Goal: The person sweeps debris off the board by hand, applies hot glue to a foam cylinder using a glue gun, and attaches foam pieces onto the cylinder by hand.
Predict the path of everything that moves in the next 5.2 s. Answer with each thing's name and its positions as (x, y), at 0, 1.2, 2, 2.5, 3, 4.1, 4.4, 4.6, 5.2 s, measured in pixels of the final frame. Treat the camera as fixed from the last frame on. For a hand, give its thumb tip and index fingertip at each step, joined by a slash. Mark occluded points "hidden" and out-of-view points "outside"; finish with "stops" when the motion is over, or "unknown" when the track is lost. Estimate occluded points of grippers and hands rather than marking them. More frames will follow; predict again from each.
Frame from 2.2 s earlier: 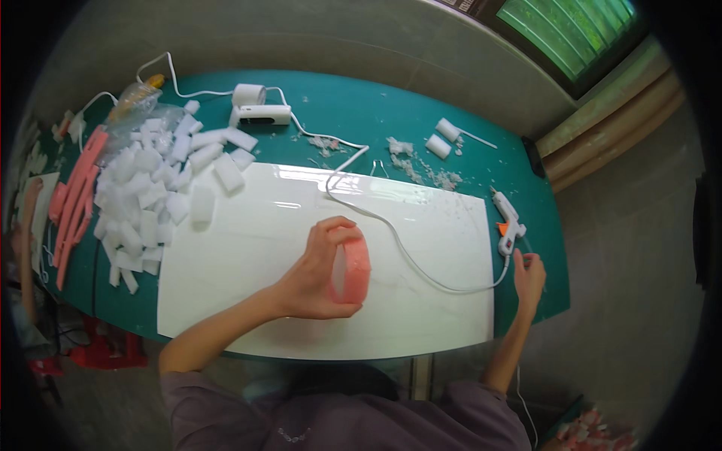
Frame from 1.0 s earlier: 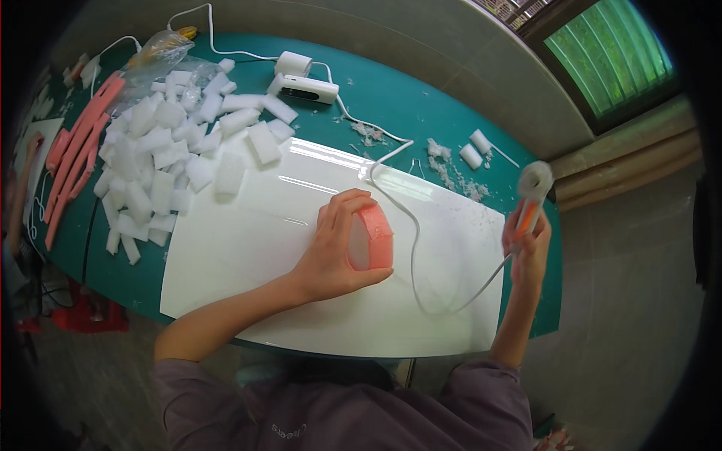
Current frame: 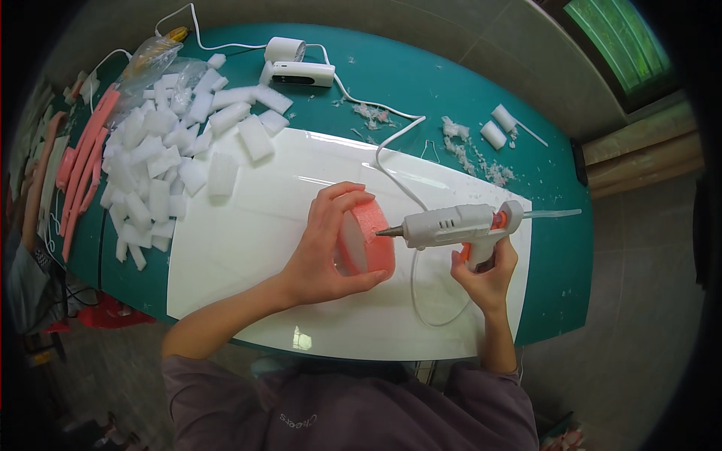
pink foam cylinder: (365, 241) (369, 235) (350, 213) (362, 214) (377, 224) (383, 272) (378, 272) stops
white hot glue gun: (468, 227) (476, 223) (527, 183) (528, 219) (524, 226) stops
white foam piece: (255, 138) (255, 138) (255, 138) (255, 138) (255, 138) (442, 249) (429, 276) (419, 274) (415, 270)
left hand: (381, 276)/(370, 199) (382, 271)/(369, 193) (370, 243)/(333, 165) (392, 249)/(346, 166) (396, 245)/(356, 176) (390, 305)/(392, 233) stops
right hand: (452, 258)/(474, 231) (454, 259)/(481, 223) (513, 219)/(522, 205) (536, 239)/(545, 234) (282, 128)/(295, 105) (464, 266)/(454, 239) (438, 291)/(433, 274) (427, 289)/(420, 274) (431, 283)/(412, 270)

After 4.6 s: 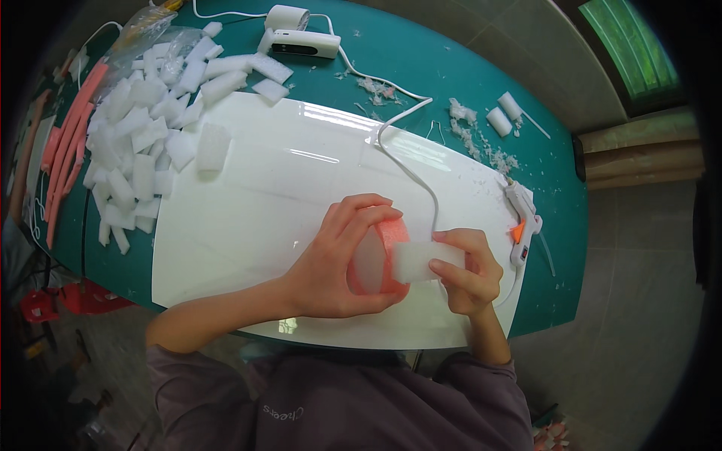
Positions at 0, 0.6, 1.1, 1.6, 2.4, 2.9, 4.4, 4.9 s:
pink foam cylinder: (378, 258) (378, 255) (381, 253) (382, 245) (364, 210) (393, 222) (382, 234) (383, 232)
white foam piece: (424, 262) (420, 257) (421, 245) (422, 230) (400, 231) (381, 253) (393, 269) (395, 267)
left hand: (395, 293)/(397, 219) (395, 291)/(398, 213) (388, 301)/(398, 200) (381, 294)/(397, 189) (360, 228)/(350, 161) (376, 238)/(396, 195) (326, 245)/(335, 237) (282, 232)/(276, 240)
right hand: (430, 277)/(426, 261) (435, 270)/(417, 257) (437, 262)/(420, 247) (435, 252)/(424, 235) (394, 256)/(400, 226) (376, 275)/(378, 239) (421, 231)/(415, 209) (422, 228)/(414, 205)

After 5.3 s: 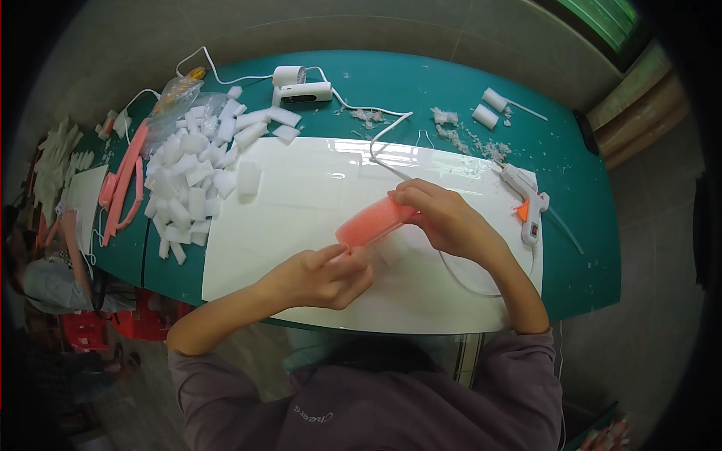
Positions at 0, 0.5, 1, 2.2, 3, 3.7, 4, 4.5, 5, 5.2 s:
white hot glue gun: (527, 195) (527, 195) (527, 195) (529, 197) (531, 149) (476, 189) (480, 190) (482, 195) (553, 178) (548, 199)
left hand: (341, 255)/(350, 263) (164, 49)/(173, 37) (311, 97)/(323, 89) (366, 245)/(350, 224) (372, 247)/(348, 227) unknown
right hand: (409, 219)/(393, 200) (407, 218)/(395, 202) (407, 220)/(395, 201) (514, 217)/(540, 226) (508, 195)/(535, 159) (469, 224)/(487, 178) (477, 222)/(491, 180) (483, 218)/(496, 178) (542, 211)/(552, 199) (543, 227)/(549, 218)

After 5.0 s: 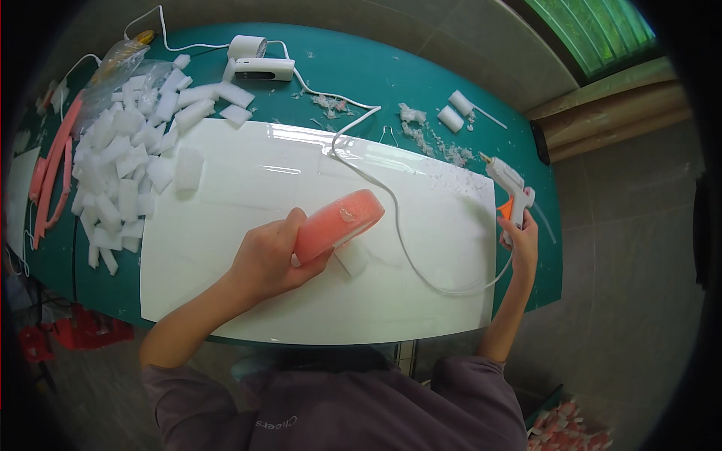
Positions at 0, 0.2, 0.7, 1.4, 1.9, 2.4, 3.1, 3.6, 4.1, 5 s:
pink foam cylinder: (338, 225) (339, 224) (350, 222) (368, 218) (362, 225) (347, 227) (346, 237) stops
white hot glue gun: (512, 187) (501, 203) stops
white foam piece: hidden hidden hidden hidden (87, 226) (341, 128) (385, 218) (372, 227) (373, 227) (375, 243)
left hand: (324, 254)/(304, 229) (326, 254)/(303, 231) (343, 253)/(319, 226) (351, 247)/(338, 217) (353, 250)/(346, 220) (335, 256)/(311, 234) (331, 262)/(309, 244) (330, 262)/(310, 244) (332, 263)/(311, 244) (329, 269)/(312, 238)
right hand: (500, 218)/(509, 207) (495, 231)/(500, 221) (510, 187)/(514, 155) (120, 223)/(110, 222) (93, 233)/(85, 219) (369, 163)/(315, 100) (389, 243)/(391, 232) (373, 252)/(372, 241) (372, 253)/(373, 237) (357, 285)/(364, 227)

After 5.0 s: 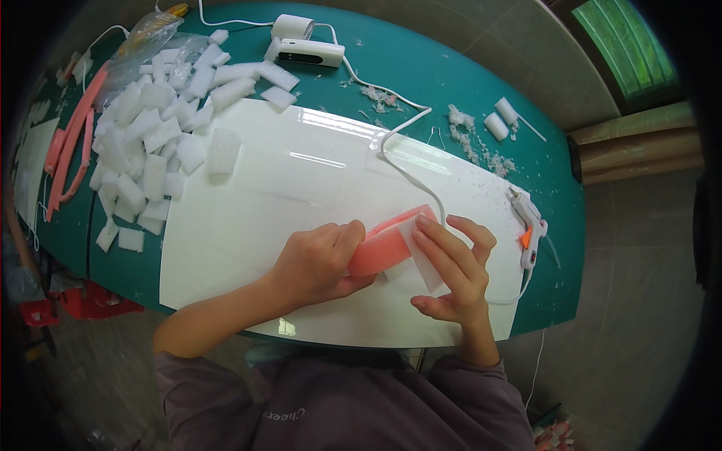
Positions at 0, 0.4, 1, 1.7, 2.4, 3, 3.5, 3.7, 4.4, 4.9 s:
pink foam cylinder: (386, 245) (385, 245) (385, 245) (378, 234) (366, 233) (374, 234) (387, 233) stops
white foam piece: (423, 254) (422, 255) (423, 254) (405, 240) (378, 242) (399, 242) (419, 236) stops
right hand: (399, 295)/(414, 237) (397, 287)/(413, 237) (398, 284)/(413, 236) (361, 386)/(354, 378) (355, 384)/(352, 377) (358, 380)/(354, 375) (367, 378)/(358, 372) stops

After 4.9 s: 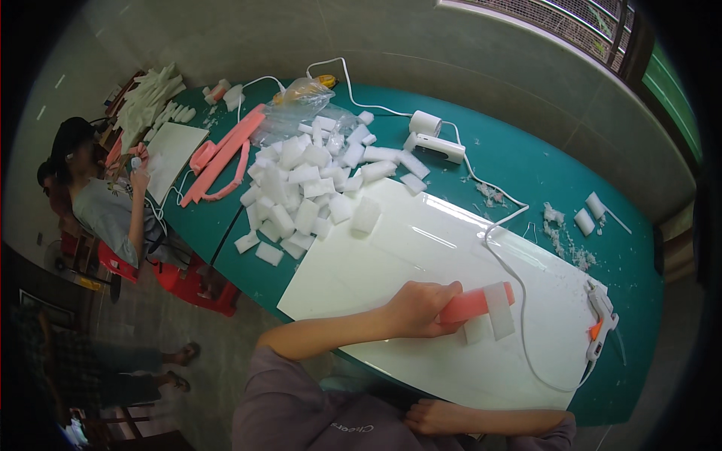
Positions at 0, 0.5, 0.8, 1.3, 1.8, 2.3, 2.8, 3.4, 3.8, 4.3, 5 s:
white foam piece: (499, 310) (499, 310) (498, 310) (500, 312) (497, 311) (499, 311) (491, 310) (482, 308) (490, 310) (497, 315) (497, 316)
right hand: (417, 428)/(412, 422) (417, 429)/(412, 422) (418, 428)/(413, 421) (418, 428)/(413, 421) (416, 424)/(416, 419) (418, 429)/(417, 424) (413, 431)/(412, 425) (409, 429)/(408, 424) (478, 384)/(486, 356) (481, 344)/(490, 300) (483, 348)/(495, 299)

